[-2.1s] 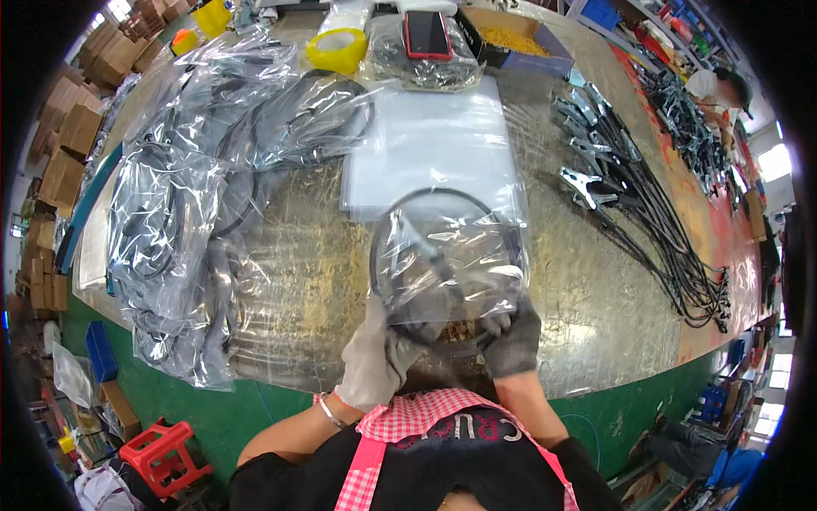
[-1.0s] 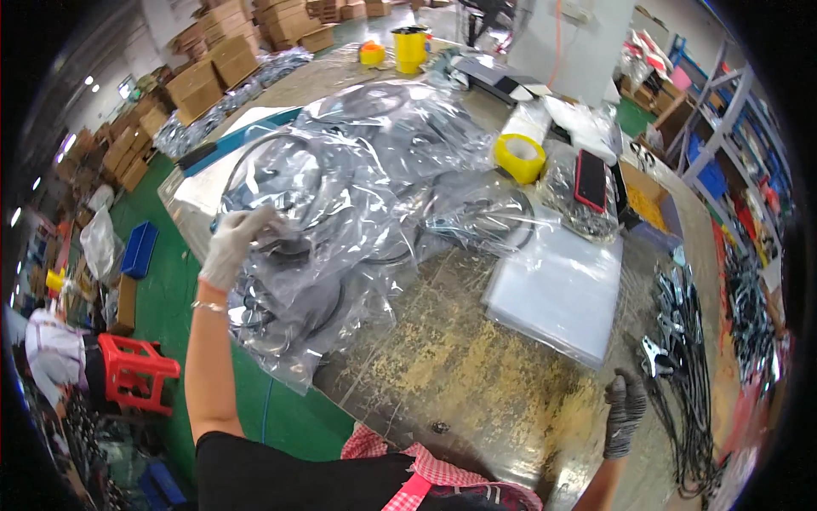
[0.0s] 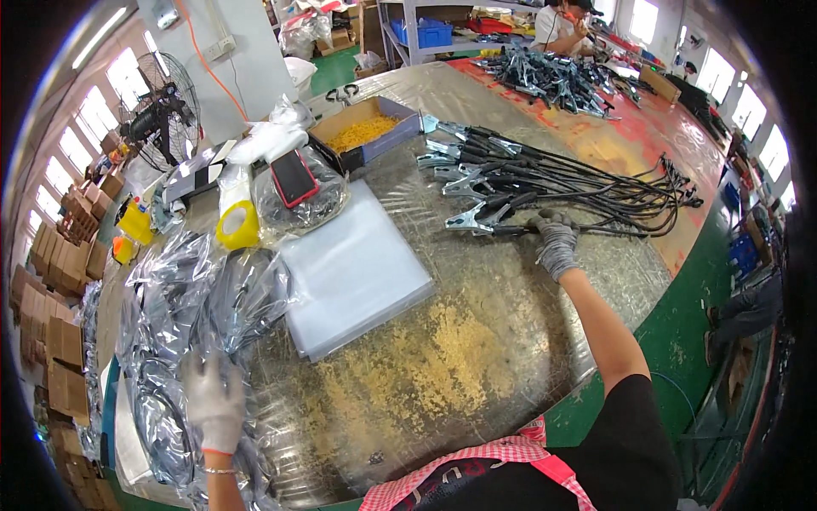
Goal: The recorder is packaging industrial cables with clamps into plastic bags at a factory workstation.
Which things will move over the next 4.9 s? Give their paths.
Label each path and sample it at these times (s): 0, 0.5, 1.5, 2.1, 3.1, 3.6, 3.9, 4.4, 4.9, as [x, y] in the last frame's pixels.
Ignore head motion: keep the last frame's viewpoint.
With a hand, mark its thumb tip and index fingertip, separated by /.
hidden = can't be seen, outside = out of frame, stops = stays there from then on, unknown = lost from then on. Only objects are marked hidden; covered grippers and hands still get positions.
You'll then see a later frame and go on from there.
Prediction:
black cable with metal clamp: [551, 229] [554, 225] [275, 265] [358, 352] [414, 406] [429, 405] [425, 405] [420, 406] [414, 408]
left hand: [227, 371]/[213, 355] [361, 322]/[365, 312] [177, 396]/[189, 385] [419, 420]/[396, 412] [415, 392]/[388, 353] [448, 402]/[435, 365] [430, 394]/[411, 360] [402, 388]/[386, 368] [335, 323]/[323, 309]
right hand: [531, 238]/[536, 223] [527, 241]/[523, 226] [514, 318]/[520, 315] [444, 294]/[432, 302] [403, 350]/[389, 338] [404, 314]/[393, 299] [432, 334]/[421, 322] [389, 318]/[391, 311] [383, 329]/[384, 315]

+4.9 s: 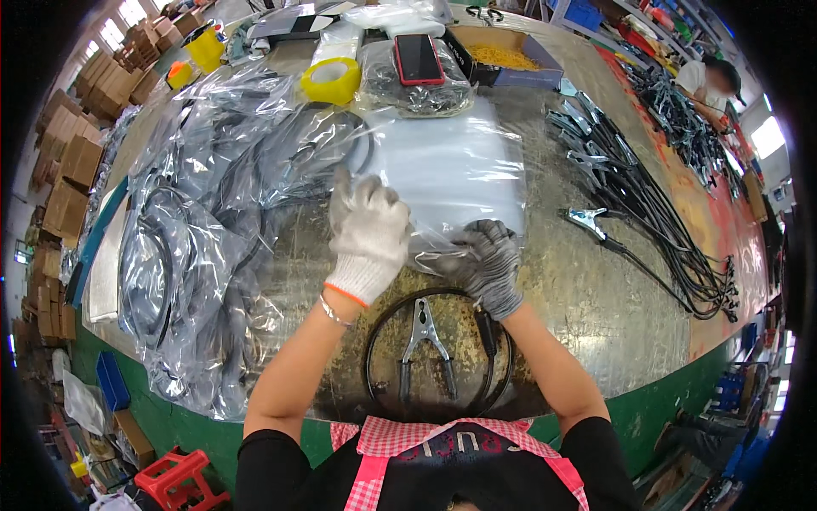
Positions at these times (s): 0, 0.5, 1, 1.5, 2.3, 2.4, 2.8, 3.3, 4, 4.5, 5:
black cable with metal clamp: [438, 354] [438, 354] [428, 365] [431, 361] [450, 340] [425, 325] [160, 154] [155, 187] stops
clear plastic bag: [440, 192] [434, 204] [440, 252] [435, 321] [482, 309] [442, 271] [171, 144] [170, 188] stops
black cable with metal clamp: [642, 264] [642, 264] [642, 264] [642, 264] [642, 264] [636, 261] [623, 255] [546, 297] [455, 336] [438, 332] [428, 333]
left hand: [409, 224]/[406, 204] [352, 238]/[379, 246] [380, 328]/[387, 302] [380, 346]/[387, 330] [359, 342]/[345, 302] [321, 256]/[309, 218] [96, 205]/[104, 209] [506, 333]/[496, 311] [415, 301]/[442, 297] [439, 412]/[420, 393] [330, 343]/[322, 317]
right hand: [449, 255]/[457, 240] [501, 264]/[513, 250] [499, 297]/[475, 307] [512, 331]/[479, 351] [625, 327]/[622, 298] [609, 274]/[594, 254] [615, 252]/[626, 244] [500, 314]/[510, 305] [482, 267]/[497, 245] [470, 275]/[476, 257] [454, 281]/[451, 257]

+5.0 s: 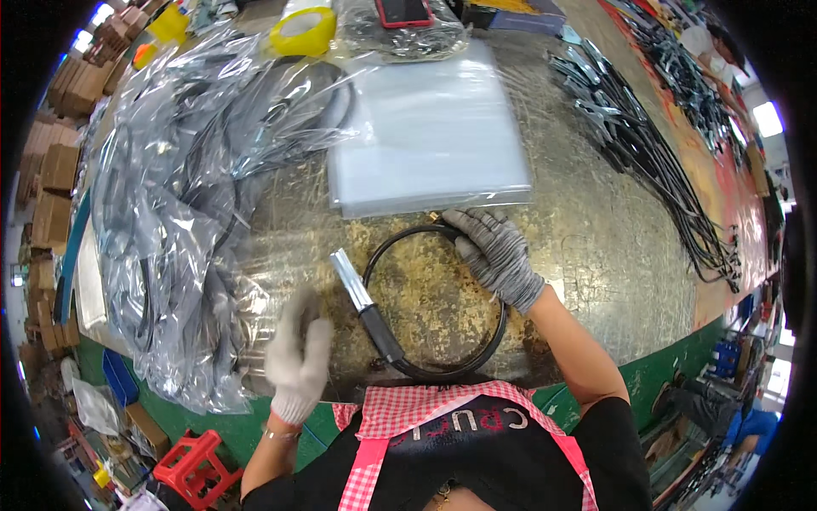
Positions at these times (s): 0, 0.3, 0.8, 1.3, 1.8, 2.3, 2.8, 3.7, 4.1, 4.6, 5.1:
black cable with metal clamp: [428, 303] [442, 296] [431, 314] [434, 318] [429, 318] [429, 318] [429, 335] [455, 302] [467, 232] [361, 333] [73, 225]
clear plastic bag: hidden hidden [429, 132] [436, 142] [433, 157] [412, 162] [423, 206] [455, 240] [457, 185] [412, 226] [85, 225]
left hand: [320, 323]/[309, 294] [437, 301]/[428, 265] [454, 301]/[455, 241] [458, 315]/[453, 256] [384, 224]/[325, 194] [311, 215]/[306, 210] [344, 321]/[341, 282] [384, 308]/[395, 296] [384, 295]/[374, 274] [208, 212]/[221, 164] [120, 258]/[117, 267]
right hand: [454, 244]/[449, 216] [455, 220]/[452, 207] [465, 212]/[455, 184] [435, 196]/[444, 193] [451, 192]/[455, 195] [488, 210]/[505, 188] [504, 253]/[477, 271] [525, 282]/[506, 287] [537, 220]/[514, 222] [694, 160]/[642, 171] [517, 194]/[510, 196]

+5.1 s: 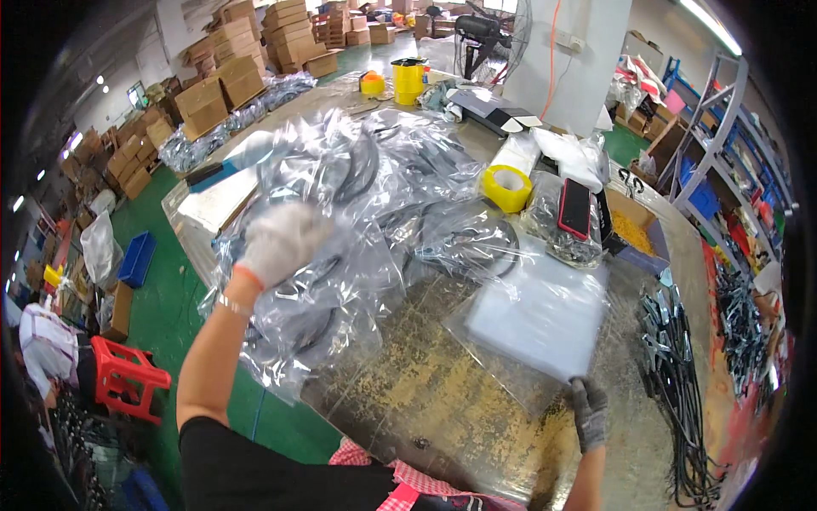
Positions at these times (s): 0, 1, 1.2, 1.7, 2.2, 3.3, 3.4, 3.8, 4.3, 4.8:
black cable with metal clamp: hidden [656, 416] [622, 426] [534, 356] [518, 374] [461, 427] [463, 430] [469, 440] [480, 434] [473, 436]
clear plastic bag: [523, 339] [523, 339] [523, 339] [523, 339] [523, 339] [523, 339] [523, 339] [539, 326] [548, 330] [555, 329]
left hand: [330, 224]/[308, 222] [449, 416]/[470, 397] [467, 411]/[490, 394] [366, 236]/[383, 249] [501, 312]/[509, 356] [427, 372]/[425, 355] [465, 397]/[469, 371] [506, 431]/[524, 392] [504, 434]/[523, 410] [511, 377]/[503, 351]
right hand: [578, 383]/[572, 383] [649, 399]/[662, 396] [604, 414]/[613, 407] [606, 464]/[605, 457] [593, 394]/[591, 390] [508, 427]/[524, 403] [506, 426]/[524, 401] [518, 402]/[526, 383] [530, 383]/[542, 368] [539, 365]/[540, 364]

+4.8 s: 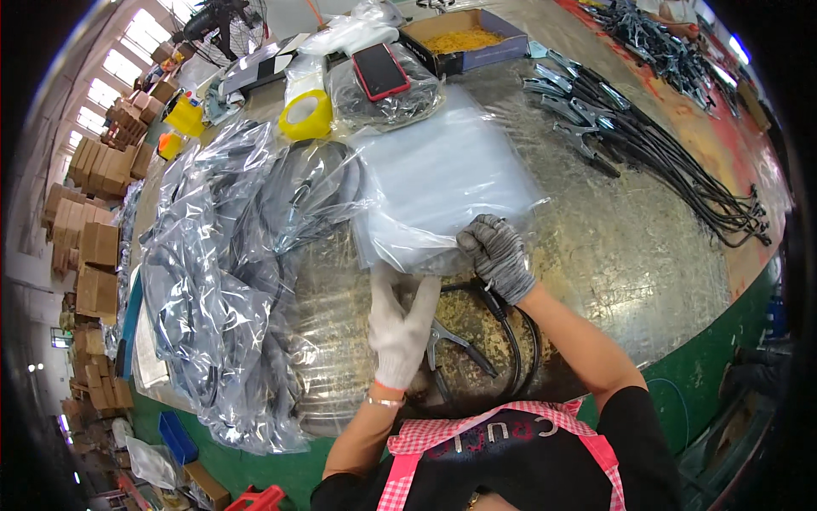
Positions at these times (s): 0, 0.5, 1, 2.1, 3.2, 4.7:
black cable with metal clamp: [472, 345] [472, 345] [472, 345] [488, 346] [491, 355] [156, 262]
clear plastic bag: [447, 194] [436, 201] [423, 204] [463, 264] [480, 321] [160, 266]
left hand: [433, 284]/[409, 264] [381, 261]/[366, 273] [357, 264]/[349, 267] [412, 321]/[441, 318] [443, 375]/[439, 354] [191, 294]/[185, 288]
right hand: [461, 240]/[462, 238] [450, 264]/[455, 219] [479, 230]/[470, 211] [534, 274]/[510, 300] [559, 333]/[527, 343] [534, 268]/[529, 269]

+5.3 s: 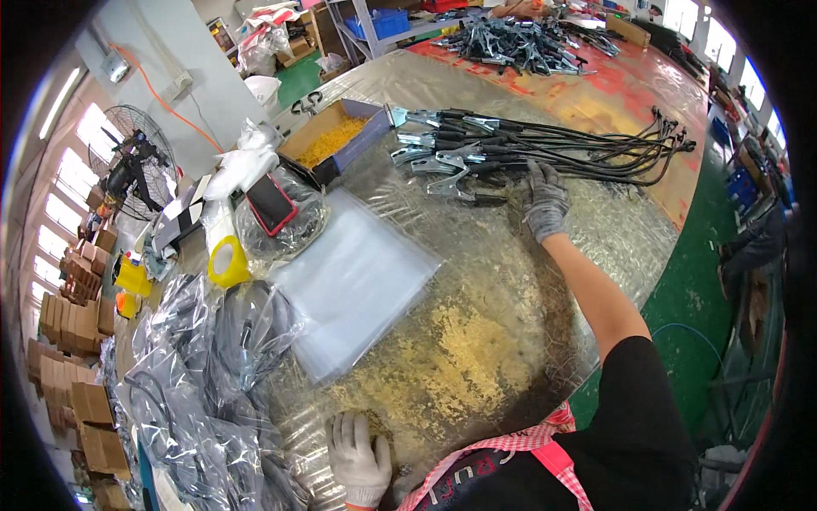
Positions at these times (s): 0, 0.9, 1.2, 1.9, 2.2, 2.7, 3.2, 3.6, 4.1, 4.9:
black cable with metal clamp: [543, 181] [379, 320] [345, 392] [412, 398] [406, 405] [414, 410] [416, 416] stops
clear plastic bag: hidden hidden hidden hidden hidden [343, 288] [354, 297] [345, 303] [343, 307] [333, 322]
left hand: [380, 440]/[365, 420] [242, 442]/[262, 416] [369, 417]/[353, 392] [479, 453]/[476, 432] [457, 459]/[468, 436] [404, 405]/[370, 381] [412, 415]/[389, 394] [356, 363]/[325, 354] [373, 372]/[335, 355] [300, 397]/[318, 397]
right hand: [524, 185]/[530, 162] [540, 287]/[545, 279] [453, 410]/[445, 391] [429, 310]/[411, 322] [400, 331]/[399, 321] [400, 339]/[398, 319] [386, 335]/[386, 324] [386, 346]/[385, 335] [388, 326]/[394, 316] [409, 306]/[409, 294]

